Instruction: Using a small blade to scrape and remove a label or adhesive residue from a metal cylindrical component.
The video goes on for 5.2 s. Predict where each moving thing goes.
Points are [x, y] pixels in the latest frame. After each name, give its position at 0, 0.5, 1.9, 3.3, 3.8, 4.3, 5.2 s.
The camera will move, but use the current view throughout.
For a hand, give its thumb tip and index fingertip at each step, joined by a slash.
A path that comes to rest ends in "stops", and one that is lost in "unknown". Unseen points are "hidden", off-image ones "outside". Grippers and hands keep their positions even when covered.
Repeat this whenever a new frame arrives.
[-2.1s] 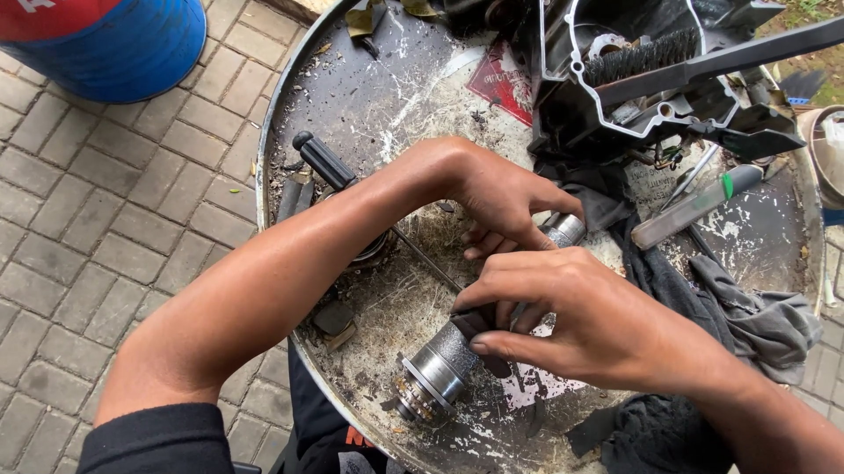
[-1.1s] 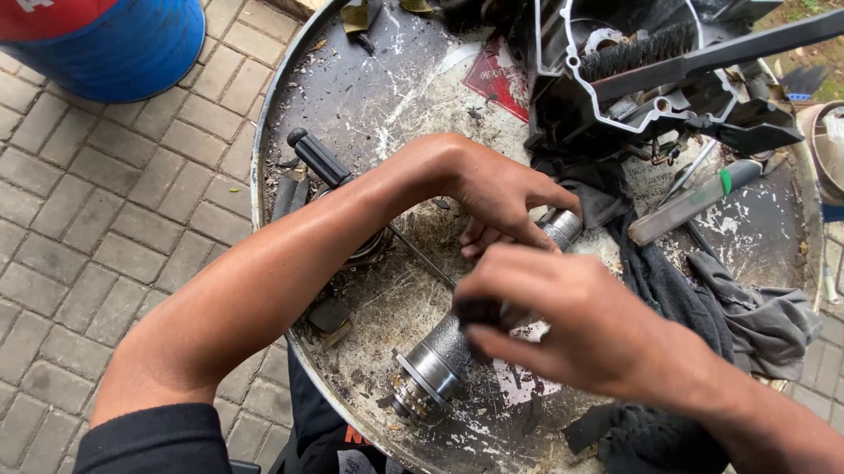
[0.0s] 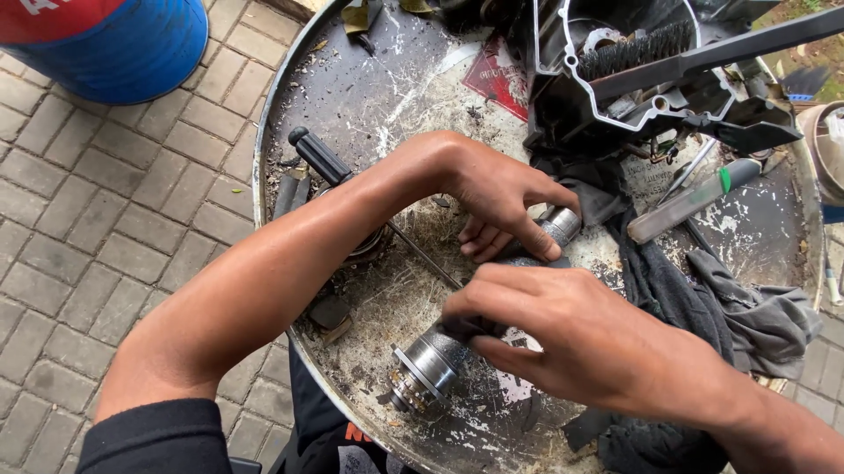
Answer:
small dark folded piece of sandpaper: [466, 327] [457, 340] [455, 346] [463, 366] [522, 277] [500, 280] [495, 319]
left hand: [554, 261]/[574, 227] [556, 264]/[576, 221] [562, 265]/[576, 235] [557, 262]/[575, 227] [512, 238]/[588, 220] [527, 244]/[565, 243] [517, 248]/[560, 241]
right hand: [473, 344]/[451, 316] [470, 357]/[448, 330] [469, 370]/[450, 341] [473, 386]/[462, 364] [527, 291]/[510, 247] [505, 303]/[478, 254] [507, 332]/[474, 300]

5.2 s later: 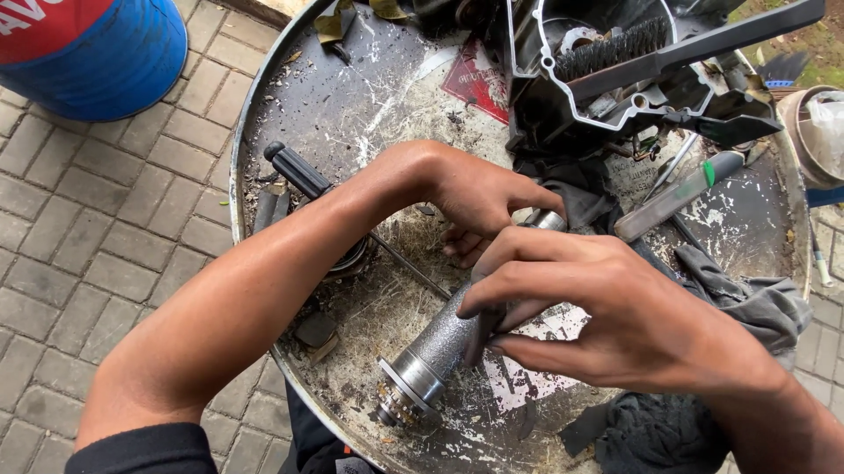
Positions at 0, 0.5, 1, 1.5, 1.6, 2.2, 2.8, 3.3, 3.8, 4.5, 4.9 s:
small dark folded piece of sandpaper: [481, 332] [475, 324] [469, 317] [456, 320] [457, 332] [456, 329] [464, 337] [469, 317] [446, 308] [462, 311] [471, 318]
left hand: [504, 253]/[548, 243] [539, 259]/[558, 237] [541, 259]/[555, 238] [540, 258]/[546, 240] [539, 259]/[552, 235] [535, 262]/[563, 230] stops
right hand: [494, 344]/[459, 314] [534, 322]/[500, 306] [477, 337]/[460, 309] [462, 336]/[488, 331] [463, 351]/[497, 346] [468, 350]/[473, 331] [483, 355]/[507, 345] [479, 335]/[485, 322] [465, 329]/[458, 305] [467, 335]/[446, 289] [471, 339]/[448, 296]

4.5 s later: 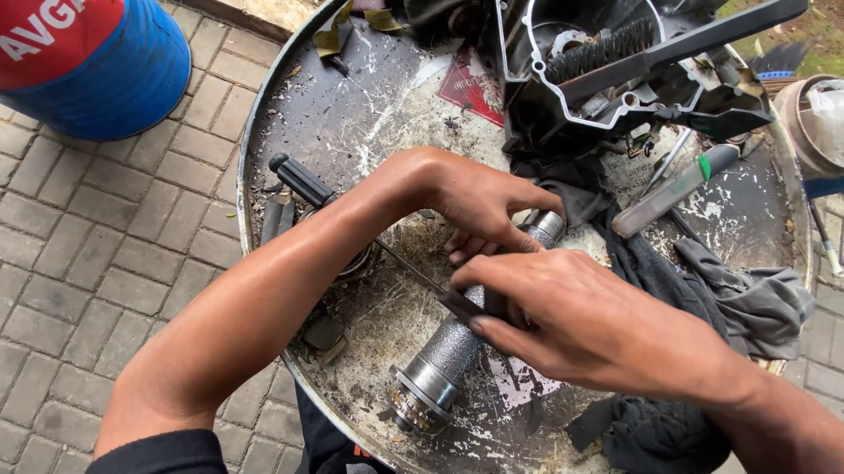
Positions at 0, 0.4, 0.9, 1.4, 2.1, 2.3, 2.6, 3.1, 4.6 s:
small dark folded piece of sandpaper: [466, 311] [475, 318] [499, 296] [483, 305] [479, 303] [484, 319] [473, 287] [542, 259] [466, 283]
left hand: [537, 258]/[557, 232] [538, 263]/[562, 230] [529, 270]/[559, 241] [537, 258]/[557, 240] [535, 256]/[562, 235] [536, 259]/[563, 224] [521, 257]/[563, 236] [524, 261]/[541, 255] [578, 258]/[544, 241]
right hand: [471, 334]/[450, 290] [475, 338]/[453, 297] [497, 309]/[461, 264] [482, 328]/[455, 282] [483, 328]/[463, 295] [494, 343]/[484, 322] [477, 312]/[453, 275] [556, 275]/[520, 254] [484, 334]/[451, 326]

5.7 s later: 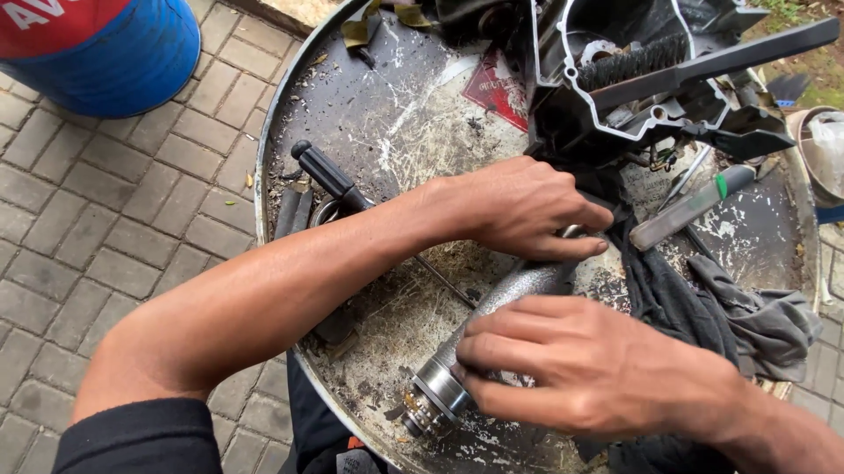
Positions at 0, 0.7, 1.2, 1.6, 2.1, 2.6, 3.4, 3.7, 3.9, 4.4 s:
small dark folded piece of sandpaper: hidden hidden hidden [460, 334] [493, 317] hidden hidden hidden hidden [453, 344]
left hand: [606, 252]/[577, 232] [602, 247]/[572, 235] [604, 252]/[571, 233] [600, 247]/[569, 237] [595, 247]/[567, 238] [595, 246]/[566, 241] [594, 239]/[604, 229] [593, 239]/[601, 234] [593, 243]/[574, 246] [591, 240]/[572, 235]
right hand: [492, 390]/[474, 384] [482, 369]/[508, 368] [481, 410]/[513, 404] [507, 398]/[465, 351] [529, 372]/[501, 330] [512, 441]/[488, 399] [477, 390]/[466, 306] [477, 410]/[450, 319] [473, 407]/[442, 355] [477, 424]/[488, 417]

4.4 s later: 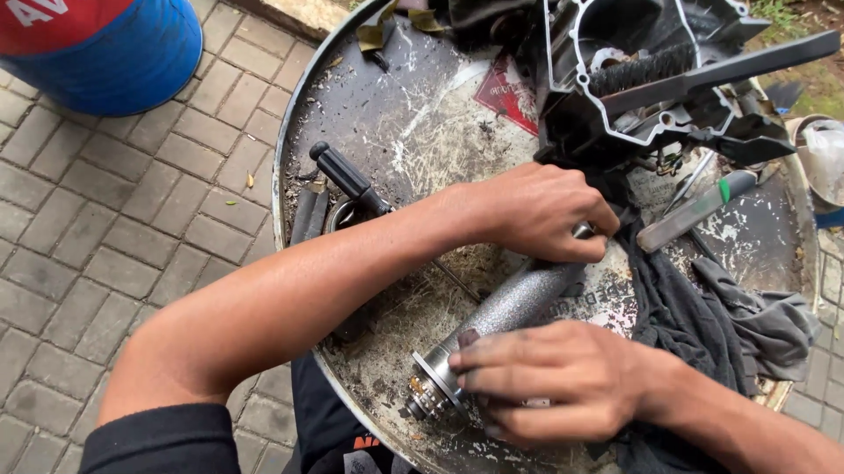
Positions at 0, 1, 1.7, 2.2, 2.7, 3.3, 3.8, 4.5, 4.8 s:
small dark folded piece of sandpaper: [470, 342] [475, 322] [470, 314] [505, 288] [500, 283] [494, 316] [490, 341] [492, 363] [495, 351]
left hand: [601, 242]/[582, 238] [602, 244]/[610, 238] [602, 243]/[608, 237] [600, 240]/[585, 242] [600, 238]/[582, 245] [602, 239]/[592, 242] [602, 243]/[576, 243] [593, 274]/[584, 251] [589, 265]/[582, 243]
right hand: [496, 420]/[504, 414] [516, 424]/[532, 381] [499, 385]/[523, 377] [535, 310]/[505, 298] [523, 327]/[502, 294] [500, 375]/[480, 301] [517, 405]/[492, 357] [521, 433]/[489, 370] [520, 417]/[488, 362]

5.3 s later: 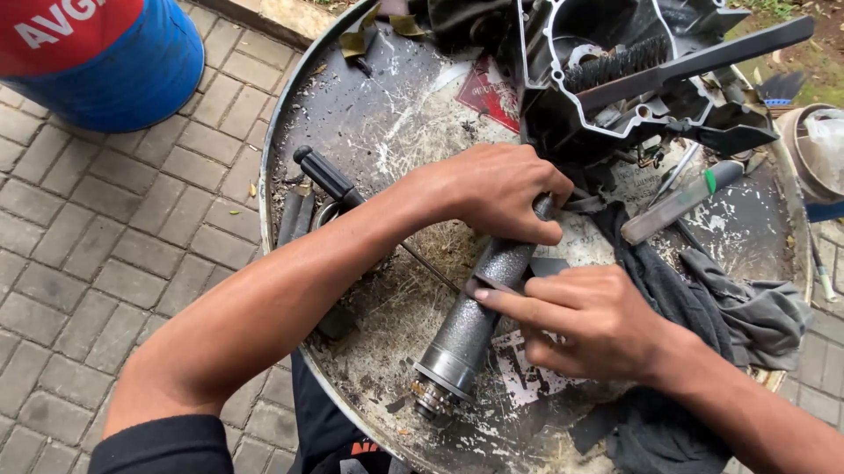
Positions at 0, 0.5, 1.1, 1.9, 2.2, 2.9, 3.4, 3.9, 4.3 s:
small dark folded piece of sandpaper: [487, 288] [460, 338] [470, 342] [489, 284] [486, 287] [495, 290] [493, 301] [461, 313] [454, 321]
left hand: [557, 233]/[543, 217] [560, 233]/[544, 218] [559, 236]/[545, 219] [554, 234]/[539, 225] [552, 235]/[540, 225] [553, 232]/[546, 223] [553, 233]/[536, 222] [552, 231]/[540, 217] [563, 234]/[567, 203]
right hand: [523, 318]/[484, 294] [512, 390]/[464, 343] [513, 385]/[463, 352] [518, 330]/[495, 289] [540, 317]/[495, 295] [528, 329]/[502, 299] [508, 321]/[504, 311] [460, 331]/[438, 300] [457, 340]/[448, 297]

